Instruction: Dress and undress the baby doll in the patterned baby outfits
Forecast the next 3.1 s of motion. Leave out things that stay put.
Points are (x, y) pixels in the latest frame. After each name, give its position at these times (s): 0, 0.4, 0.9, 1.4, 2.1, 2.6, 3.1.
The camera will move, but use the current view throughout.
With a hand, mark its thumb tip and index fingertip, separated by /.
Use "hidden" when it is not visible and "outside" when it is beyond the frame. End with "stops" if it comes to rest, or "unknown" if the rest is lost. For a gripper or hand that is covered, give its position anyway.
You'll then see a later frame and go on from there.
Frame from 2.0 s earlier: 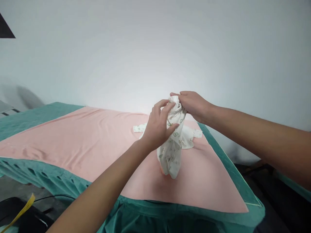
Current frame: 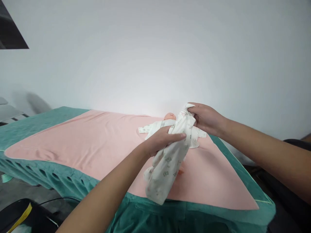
white patterned baby pants: (171, 156) (169, 153) (171, 157) (177, 175) (178, 167) (175, 155) (171, 151)
left hand: (186, 131)/(187, 132) (172, 125)/(177, 126) (174, 136)/(177, 133) (176, 161)/(178, 162) (186, 153)/(190, 151) (182, 133)/(181, 134) (172, 134)/(169, 133)
right hand: (184, 112)/(189, 113) (175, 141)/(173, 141) (177, 142)/(173, 144) (184, 166)/(182, 166) (194, 164)/(188, 155) (190, 141)/(188, 139) (182, 136)/(178, 131)

